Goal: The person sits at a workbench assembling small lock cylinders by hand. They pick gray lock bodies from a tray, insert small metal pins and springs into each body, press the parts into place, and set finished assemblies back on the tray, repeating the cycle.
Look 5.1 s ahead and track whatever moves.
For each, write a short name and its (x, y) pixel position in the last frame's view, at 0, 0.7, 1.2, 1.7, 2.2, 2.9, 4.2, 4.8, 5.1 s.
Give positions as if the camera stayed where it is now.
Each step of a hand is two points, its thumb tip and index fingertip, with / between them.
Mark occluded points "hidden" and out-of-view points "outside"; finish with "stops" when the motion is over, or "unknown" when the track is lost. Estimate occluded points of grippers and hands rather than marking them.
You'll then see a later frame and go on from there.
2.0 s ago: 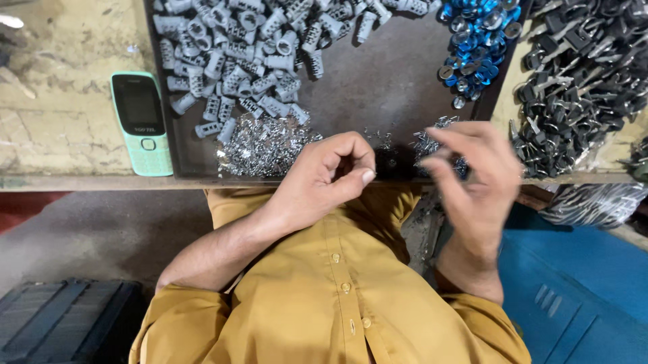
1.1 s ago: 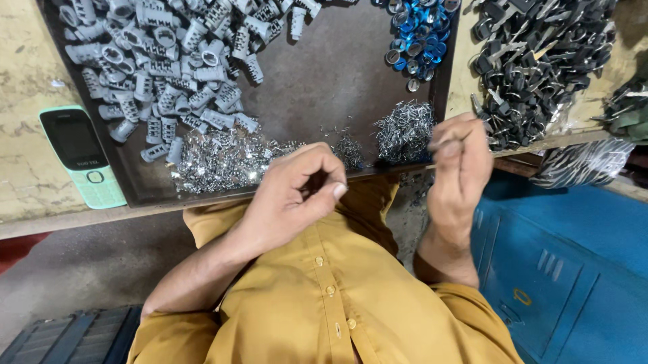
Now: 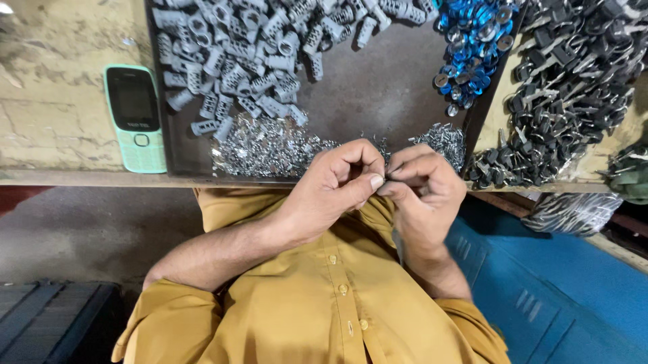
gray lock cylinder body: hidden (346, 113) (366, 178) (370, 180) (366, 183) (365, 172) (360, 171) (368, 171) (359, 182)
blue round lock cap: hidden hidden hidden hidden hidden hidden (368, 165) (375, 172) (382, 172)
tiny metal lock plate: (386, 179) (318, 163) (354, 178) (362, 179) hidden hidden hidden hidden hidden
left hand: (379, 179)/(376, 180) (312, 166)/(309, 168) (348, 179)/(344, 179) (360, 184)/(351, 178) (359, 181)/(344, 179) (352, 185)/(359, 178) (358, 181)/(355, 173) (369, 179)/(361, 174) (368, 178)/(363, 113)
right hand: (383, 179)/(397, 175) (348, 125)/(342, 99) (367, 170)/(367, 160) (373, 175)/(374, 160) (373, 175)/(373, 165) (368, 171)/(378, 161) (374, 173)/(379, 152) (379, 177)/(382, 164) (362, 217)/(374, 170)

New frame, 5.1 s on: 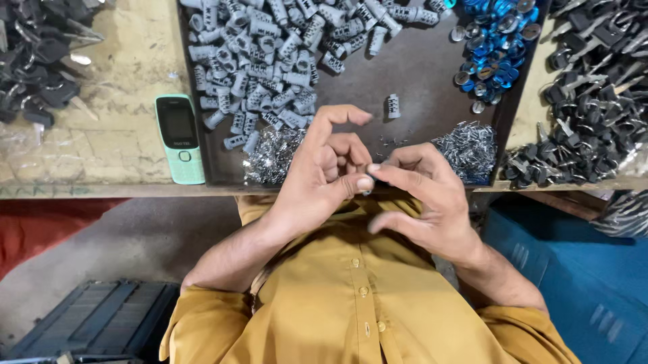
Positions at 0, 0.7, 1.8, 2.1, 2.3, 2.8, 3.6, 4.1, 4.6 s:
gray lock cylinder body: (367, 186) (380, 171) (385, 171) (374, 173) (375, 149) (379, 75) (374, 72) stops
blue round lock cap: (386, 176) (389, 175) (393, 174) (382, 174) (391, 187) (390, 75) stops
black-headed keys on a ring: hidden hidden (520, 188) (426, 185) (424, 191) (410, 74) stops
left hand: (374, 182)/(365, 120) (410, 179)/(408, 165) (406, 178)/(411, 164) (397, 180)/(401, 165) (385, 185)/(405, 173) (310, 152)/(303, 139) (287, 160)/(283, 154) (317, 178)/(311, 167) (333, 190)/(323, 177)
right hand: (372, 220)/(381, 174) (564, 79)/(578, 62) (570, 189)/(529, 186) (430, 184)/(440, 187) (421, 191)/(430, 192) (403, 83)/(410, 67) (333, 164)/(329, 150) (353, 162)/(350, 152) (366, 168)/(363, 164)

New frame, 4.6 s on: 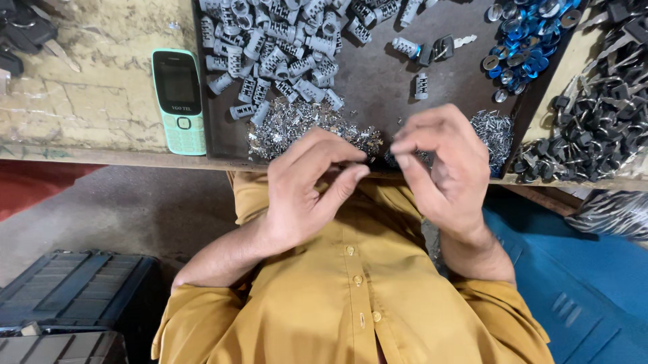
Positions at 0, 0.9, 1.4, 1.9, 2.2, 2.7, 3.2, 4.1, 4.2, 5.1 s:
tiny metal lock plate: (368, 163) hidden hidden (418, 177) (417, 179) hidden hidden (425, 170) (424, 168) (417, 167)
thin metal pin: hidden hidden hidden hidden hidden hidden (512, 142) (431, 170) (431, 167) (420, 166)
left hand: (363, 171)/(354, 157) (377, 173)/(367, 173) (379, 163)/(372, 164) (410, 178)/(403, 175) (410, 180)/(403, 178) (379, 151)/(375, 152) (377, 152)/(372, 153) (416, 168)/(415, 169) (414, 167)/(415, 168) (410, 165)/(406, 167)
right hand: (399, 150)/(400, 146) (447, 127)/(460, 118) (463, 120)/(469, 120) (427, 172)/(428, 169) (423, 179)/(425, 175) (482, 150)/(494, 128) (522, 144)/(526, 149) (423, 169)/(440, 170) (422, 167)/(439, 167) (410, 169)/(432, 165)

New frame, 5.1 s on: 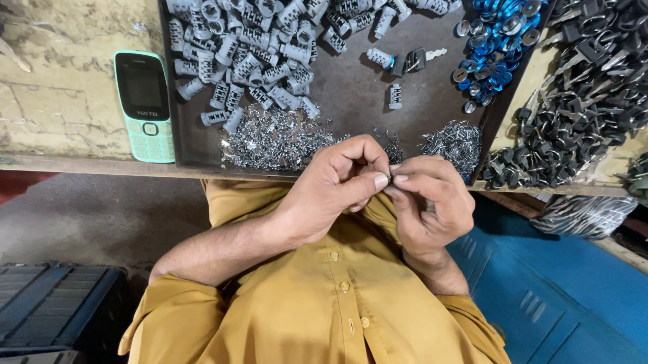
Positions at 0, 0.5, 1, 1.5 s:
tiny metal lock plate: (391, 178) (391, 176) (396, 188) (406, 199)
thin metal pin: (394, 177) (395, 178) (400, 187) (412, 196)
left hand: (384, 176)/(380, 178) (385, 174)/(378, 174) (389, 187)/(382, 187) (395, 192)/(392, 195)
right hand: (384, 180)/(405, 176) (392, 180)/(406, 178) (391, 188)/(414, 186) (404, 190)/(427, 192)

